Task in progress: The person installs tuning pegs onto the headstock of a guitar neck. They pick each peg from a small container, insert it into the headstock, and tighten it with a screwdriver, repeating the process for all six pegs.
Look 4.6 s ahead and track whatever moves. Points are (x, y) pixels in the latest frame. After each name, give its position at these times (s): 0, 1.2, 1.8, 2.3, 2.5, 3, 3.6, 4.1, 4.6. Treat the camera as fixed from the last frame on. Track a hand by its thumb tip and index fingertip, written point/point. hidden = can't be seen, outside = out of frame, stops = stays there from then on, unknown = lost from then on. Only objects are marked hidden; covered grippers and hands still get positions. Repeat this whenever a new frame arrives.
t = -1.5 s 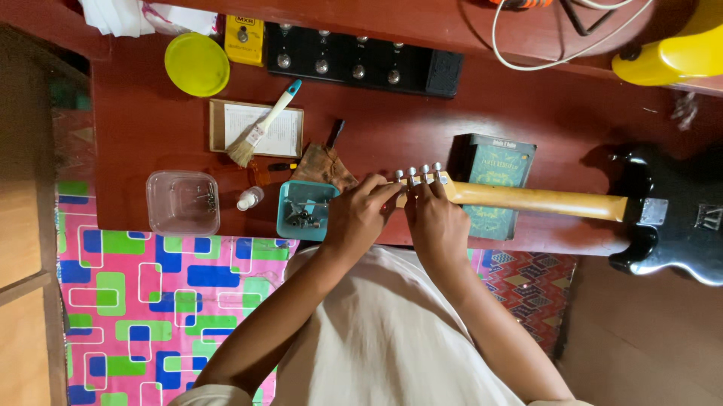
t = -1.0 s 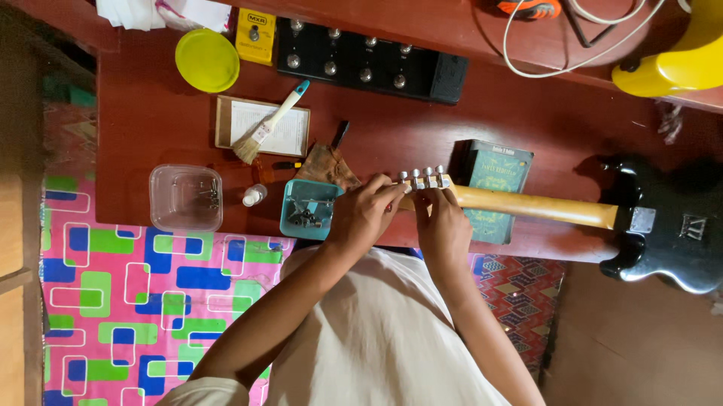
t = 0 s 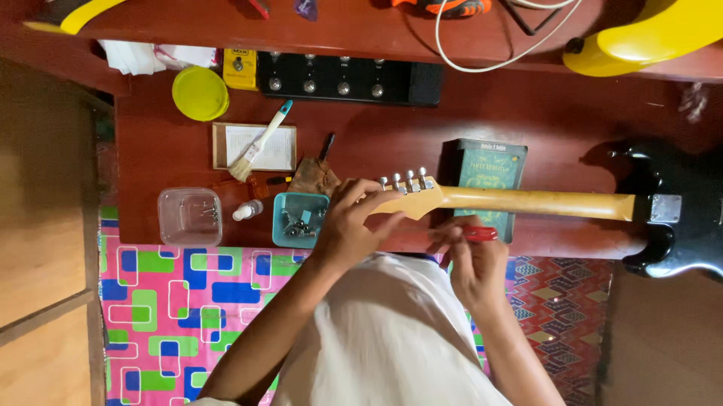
red-handled screwdriver: (474, 233) (436, 201) (430, 205) (430, 205) (426, 199) (431, 199) (443, 196) (434, 202) (416, 197)
left hand: (402, 211)/(401, 194) (390, 201)/(392, 195) (434, 210)/(443, 196) (433, 212)/(441, 200) (430, 207)/(438, 189) (433, 206)/(442, 190) (442, 202)/(449, 189) (441, 209)/(443, 197) (423, 208)/(430, 196)
right hand: (452, 227)/(434, 237) (419, 203)/(424, 203) (427, 210)/(425, 214) (417, 205)/(420, 197) (416, 204)/(424, 194) (427, 205)/(429, 200) (424, 195)/(434, 191) (413, 203)/(431, 198) (411, 200)/(424, 201)

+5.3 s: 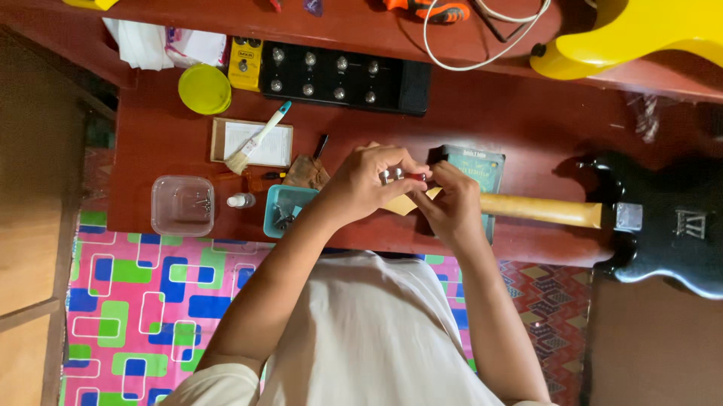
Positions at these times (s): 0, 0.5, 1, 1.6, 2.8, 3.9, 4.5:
red-handled screwdriver: (418, 177) (354, 142) (292, 190) (241, 231) (348, 176) (339, 191) (328, 193)
chrome tuning peg: hidden hidden hidden (288, 216) (366, 186) (360, 184) (359, 188)
left hand: (422, 189)/(423, 172) (357, 148)/(365, 123) (260, 220)/(262, 214) (258, 227)/(259, 214) (365, 180)/(366, 173) (360, 194)/(355, 181) (354, 194)/(341, 181)
right hand: (414, 187)/(424, 189) (403, 185)/(406, 176) (296, 218)/(296, 228) (275, 221)/(288, 216) (370, 197)/(368, 186) (369, 194)/(364, 186) (373, 195)/(370, 181)

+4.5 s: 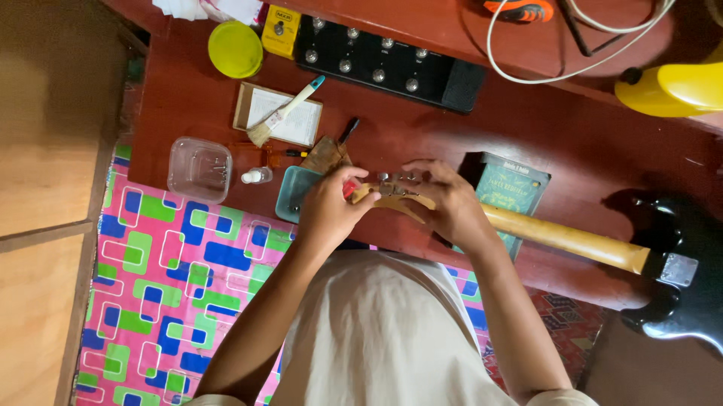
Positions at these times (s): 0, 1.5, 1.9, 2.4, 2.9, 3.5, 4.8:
red-handled screwdriver: (349, 188) hidden (316, 249) (357, 214) (367, 207) (364, 205) (361, 203)
left hand: (377, 196)/(366, 177) (283, 225)/(282, 214) (342, 252)/(346, 249) (371, 203)/(381, 198) (371, 203)/(382, 197) (367, 199)/(384, 195) (371, 195)/(374, 201)
right hand: (397, 202)/(396, 186) (290, 230)/(305, 220) (354, 256)/(353, 255) (407, 213)/(408, 208) (393, 208)/(396, 202) (394, 207)/(398, 208) (389, 203)/(393, 203)

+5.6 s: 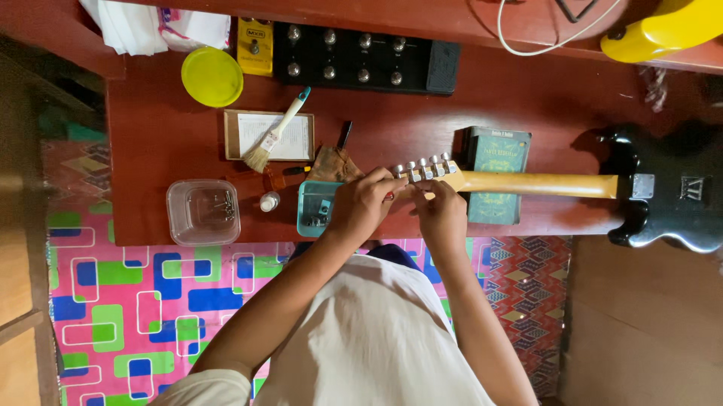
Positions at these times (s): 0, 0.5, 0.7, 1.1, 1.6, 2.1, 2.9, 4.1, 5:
red-handled screwdriver: (389, 197) (390, 197) (387, 196) (407, 222) (522, 203) (493, 188) (477, 189) (477, 191) (476, 184)
left hand: (399, 191)/(401, 191) (403, 191)/(404, 190) (402, 190)/(405, 184) (434, 200)/(444, 190) (421, 196)/(426, 190) (409, 186)/(414, 189) (409, 188)/(415, 189) (483, 200)/(498, 184) (495, 195)/(502, 177)
right hand: (411, 188)/(414, 192) (415, 190)/(413, 189) (417, 191)/(414, 189) (423, 239)/(419, 220) (508, 200)/(491, 197) (481, 185)/(471, 185) (457, 190)/(462, 187) (458, 195)/(464, 182) (460, 187)/(480, 183)

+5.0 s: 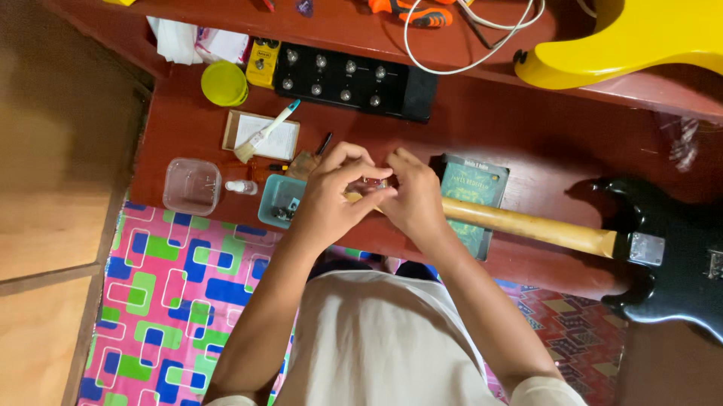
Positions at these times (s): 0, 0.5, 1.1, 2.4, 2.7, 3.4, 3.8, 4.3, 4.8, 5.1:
red-handled screwdriver: (378, 183) (388, 184) (370, 175) (214, 207) (208, 203) (296, 164) (328, 162) (326, 166) (316, 175) (301, 177)
chrome tuning peg: hidden hidden hidden hidden (276, 200) (335, 185) (346, 182) (348, 179) (341, 182) (341, 185)
left hand: (388, 193)/(389, 173) (391, 190)/(393, 175) (363, 179)/(371, 171) (211, 201)/(227, 188) (235, 201)/(238, 182) (316, 172)/(320, 176) (337, 170)/(334, 179) (335, 169)/(330, 178) (330, 188)/(331, 171) (319, 176)/(319, 168)
right hand: (375, 187)/(392, 186) (375, 190)/(395, 186) (360, 186)/(369, 191) (292, 214)/(290, 221) (271, 205)/(270, 196) (331, 184)/(330, 169) (331, 190)/(336, 183) (337, 191)/(338, 187) (343, 187)/(344, 183) (376, 190)/(373, 184)

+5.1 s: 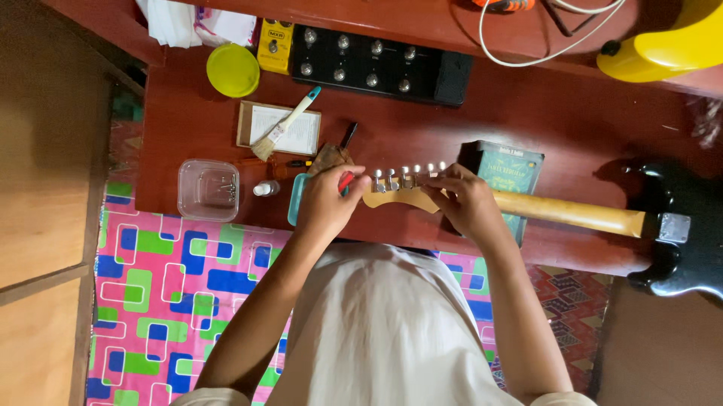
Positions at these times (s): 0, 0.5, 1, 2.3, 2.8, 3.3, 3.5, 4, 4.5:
red-handled screwdriver: (346, 180) (276, 242) (282, 240) (294, 232) (355, 225) (365, 201) stops
small metal bushing: hidden hidden hidden (320, 227) (385, 228) hidden hidden hidden hidden
left hand: (368, 179)/(363, 169) (283, 236)/(285, 241) (293, 236)/(283, 212) (315, 225)/(324, 217) (384, 227)/(386, 225) (376, 195)/(382, 184) (375, 197)/(384, 187) stops
right hand: (425, 190)/(422, 183) (327, 218)/(329, 220) (317, 201)/(319, 208) (324, 226)/(325, 222) (388, 229)/(392, 223) (397, 204)/(397, 196) (395, 201)/(394, 196) (391, 202)/(392, 197) (390, 202)/(389, 203)

